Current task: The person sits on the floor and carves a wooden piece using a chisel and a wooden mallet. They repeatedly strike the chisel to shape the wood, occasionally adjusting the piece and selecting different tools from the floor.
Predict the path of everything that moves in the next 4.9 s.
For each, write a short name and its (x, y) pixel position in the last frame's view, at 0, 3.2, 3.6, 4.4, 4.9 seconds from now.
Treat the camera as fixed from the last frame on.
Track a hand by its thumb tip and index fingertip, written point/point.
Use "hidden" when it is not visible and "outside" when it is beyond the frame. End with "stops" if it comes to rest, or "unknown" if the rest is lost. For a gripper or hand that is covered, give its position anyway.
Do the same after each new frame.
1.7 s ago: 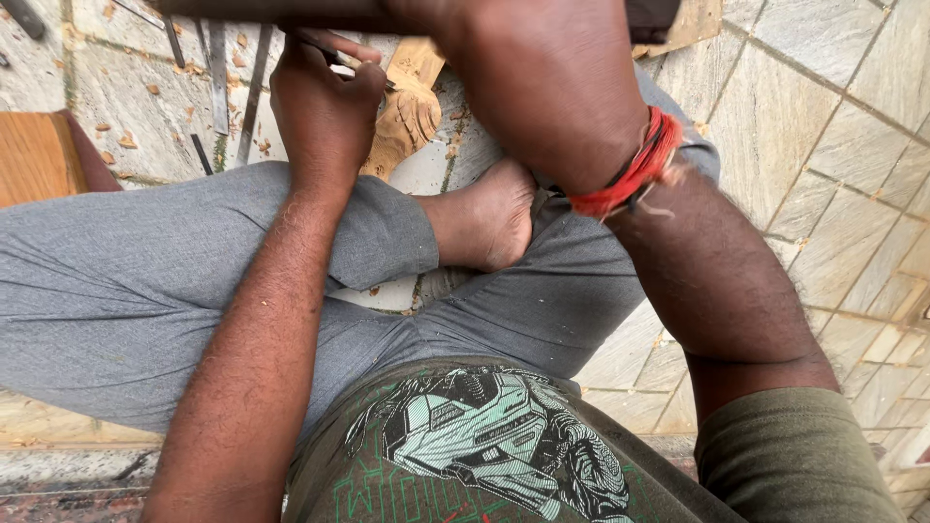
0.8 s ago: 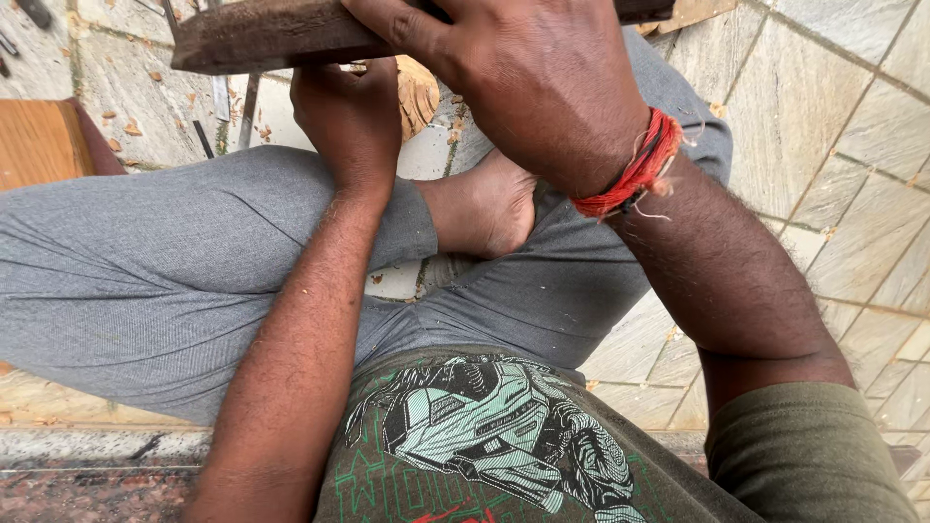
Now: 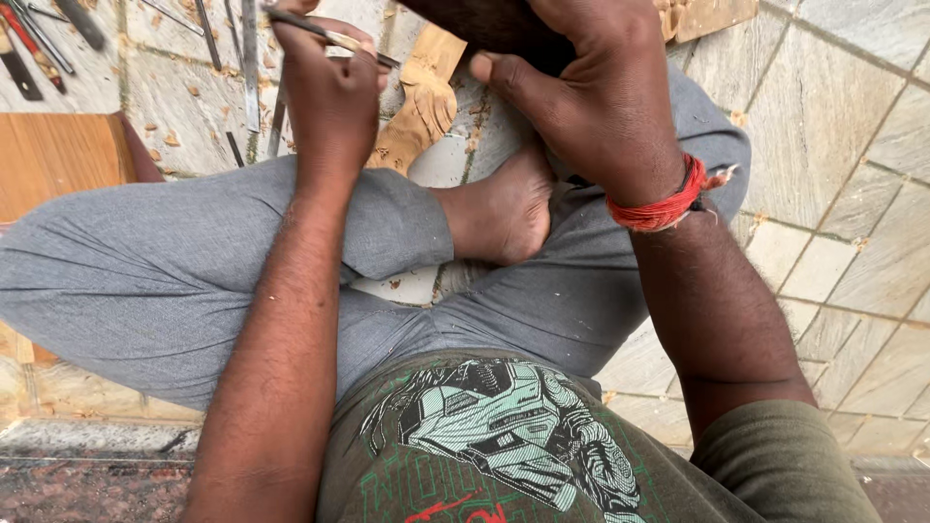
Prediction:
dark wooden mallet: (494, 23) (410, 21) (416, 33) (408, 40) (419, 42)
thin chisel with pale wrapped grip: (331, 36) (358, 48) (367, 61) (376, 77) (376, 81)
left hand: (351, 48)/(313, 5) (372, 60)/(365, 52) (376, 60)/(364, 56) (386, 54)/(366, 55) (382, 65)/(374, 68)
right hand: (486, 66)/(502, 18) (480, 41)/(437, 6) (483, 43)/(433, 8) (467, 47)/outside (477, 51)/(422, 10)

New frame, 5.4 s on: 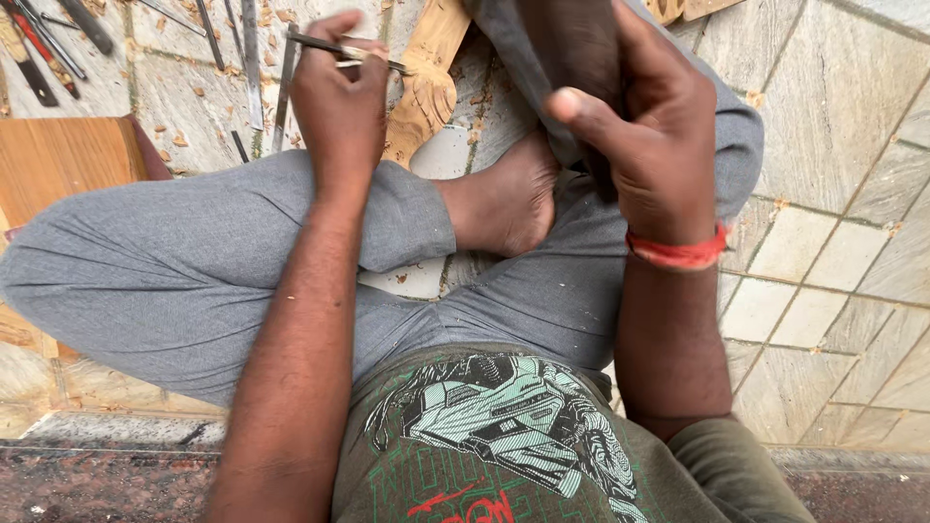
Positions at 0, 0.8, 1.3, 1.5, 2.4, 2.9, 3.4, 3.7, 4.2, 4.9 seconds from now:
dark wooden mallet: (578, 65) (719, 260) (714, 262) (714, 267) (701, 250) (702, 250) (703, 245) (707, 245) (705, 248) (700, 263)
carved wooden paw-shaped leg: (426, 90) (426, 90) (426, 90) (426, 90) (433, 72) (411, 62) (424, 61) (427, 49) (401, 43) (348, 62)
thin chisel with pale wrapped grip: (346, 52) (336, 35) (312, 68) stops
left hand: (362, 51)/(338, 16) (337, 75)/(317, 55) (398, 110)/(391, 60) (399, 129)/(399, 77) (418, 118)/(385, 76) (385, 39)/(375, 60) (416, 27)/(399, 29) (435, 56)/(392, 1) (393, 10)/outside (291, 46)/(305, 14)
right hand: (562, 104)/(592, 10) (697, 259)/(707, 258) (676, 271)/(697, 286) (680, 270)/(711, 281) (670, 258)/(706, 268) (671, 255)/(710, 264) stops

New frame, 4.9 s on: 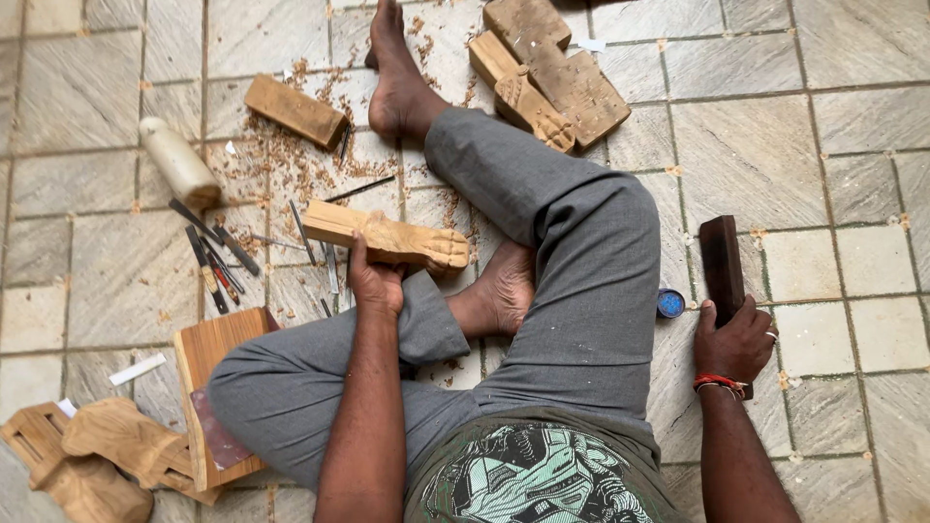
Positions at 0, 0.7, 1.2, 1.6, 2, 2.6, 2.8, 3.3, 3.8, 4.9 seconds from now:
carved wooden paw-shaped leg: (387, 237) (398, 254) (422, 208) (409, 214) (418, 237) stops
left hand: (354, 237)/(366, 225) (361, 284)/(367, 251) (448, 322)/(457, 341) (386, 319)/(392, 309) (353, 292)/(353, 284) (329, 278)/(327, 279) (332, 271)/(330, 273) (322, 270)/(318, 275) (342, 266)/(336, 269) (351, 221)/(349, 216)
right hand: (707, 305)/(753, 299) (461, 267)/(495, 221) (423, 178)/(425, 148) (406, 187)/(405, 193) (430, 223)/(436, 221) (630, 226)/(625, 214) (611, 215)/(607, 203) (572, 214)/(567, 203) (522, 276)/(512, 261) unknown

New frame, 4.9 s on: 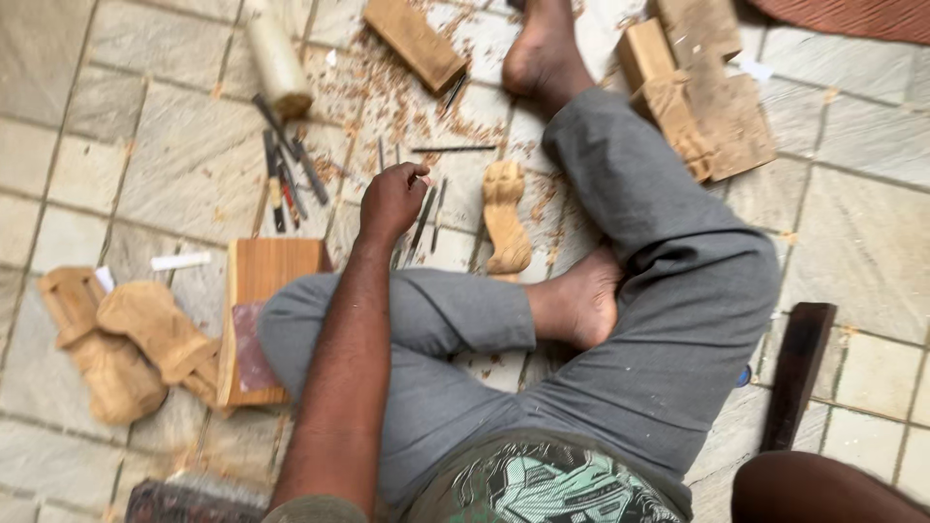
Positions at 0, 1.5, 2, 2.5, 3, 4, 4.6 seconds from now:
small dark pen-like tool: hidden (563, 245) (556, 245) (548, 244) (543, 250) (529, 265) (527, 270)
left hand: (423, 179)/(420, 173) (471, 235)/(458, 213) (428, 194)/(417, 181) (435, 184)/(425, 170) (438, 185)/(429, 170) (445, 186)/(436, 171) (447, 188)/(439, 173)

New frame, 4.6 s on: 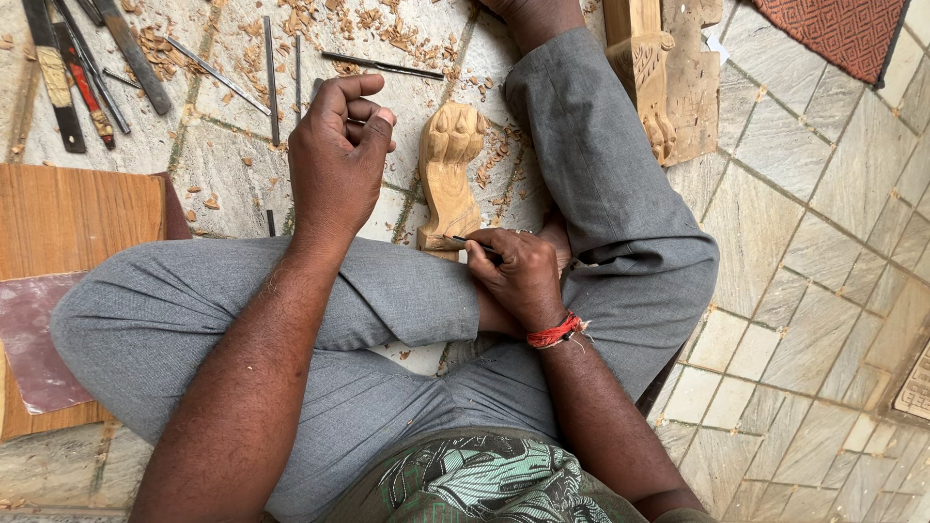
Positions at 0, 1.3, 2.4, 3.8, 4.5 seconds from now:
dark wooden mallet: (660, 382) (660, 382) (660, 382) (660, 382) (684, 347)
thin chisel with pale wrapped grip: (371, 151) (371, 151) (371, 151) (371, 151) (463, 140)
small dark pen-like tool: (477, 247) (482, 242) (502, 223) (489, 186) (489, 186)
left hand: (387, 114)/(377, 86) (390, 116)/(382, 91) (390, 117)/(384, 93) (353, 166)/(336, 172) (469, 164)/(464, 143)
right hand: (467, 243)/(470, 240) (470, 236)/(475, 233) (492, 216)/(494, 215) (618, 233)/(625, 212) (670, 342)/(664, 349)

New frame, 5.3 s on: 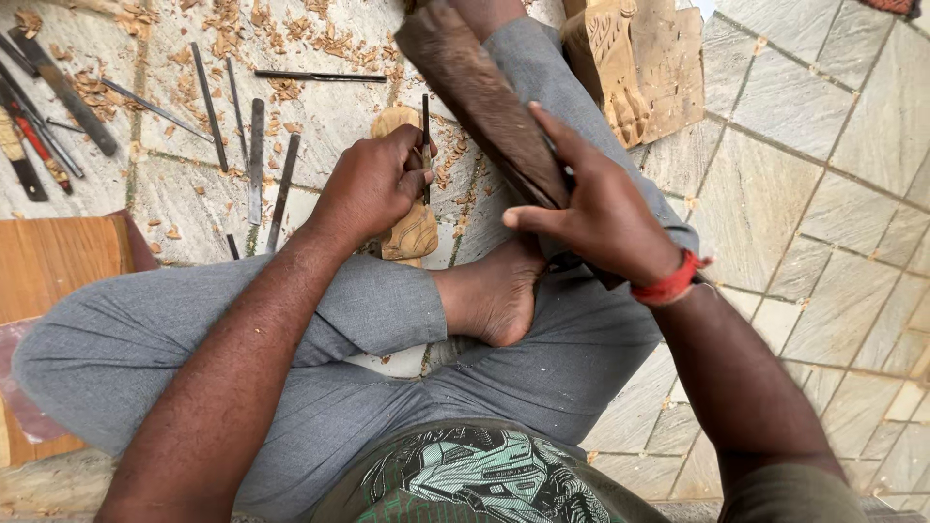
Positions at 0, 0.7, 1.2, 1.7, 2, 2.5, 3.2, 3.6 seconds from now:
dark wooden mallet: (501, 128) (508, 107) (512, 109) (542, 135) (533, 155) (571, 140) (558, 164) (542, 193)
thin chisel with pale wrapped grip: (426, 148) (432, 149) (431, 156) (441, 159) (442, 167) (447, 165) (451, 173) (453, 177)
left hand: (430, 176)/(420, 152) (428, 177)/(423, 155) (420, 170)/(426, 164) (428, 178)/(437, 153) (430, 181)/(440, 157) (426, 186)/(441, 160) (434, 195)/(451, 170) (430, 196)/(445, 180)
right hand: (516, 211)/(543, 115) (549, 170)/(538, 66) (543, 179)/(552, 76) (550, 199)/(574, 108) (550, 213)/(568, 129) (559, 201)/(593, 122) (555, 247)/(602, 164) (551, 268)/(579, 184)

